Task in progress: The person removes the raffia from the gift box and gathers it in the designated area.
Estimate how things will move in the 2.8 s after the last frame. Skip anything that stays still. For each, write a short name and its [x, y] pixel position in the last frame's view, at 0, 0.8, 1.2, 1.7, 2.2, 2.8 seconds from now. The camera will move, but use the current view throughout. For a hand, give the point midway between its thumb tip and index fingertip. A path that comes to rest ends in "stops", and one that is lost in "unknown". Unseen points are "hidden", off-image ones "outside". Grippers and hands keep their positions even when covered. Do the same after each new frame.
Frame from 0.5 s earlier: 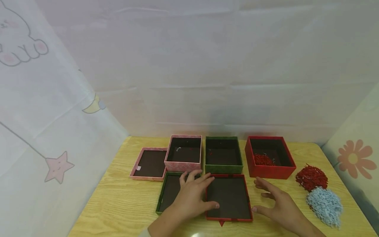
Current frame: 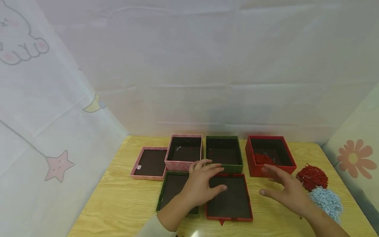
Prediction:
left hand: [221, 178] [242, 164] [247, 159] [251, 157] [253, 155] unknown
right hand: [256, 177] [263, 158] [262, 154] [260, 153] [255, 156] unknown

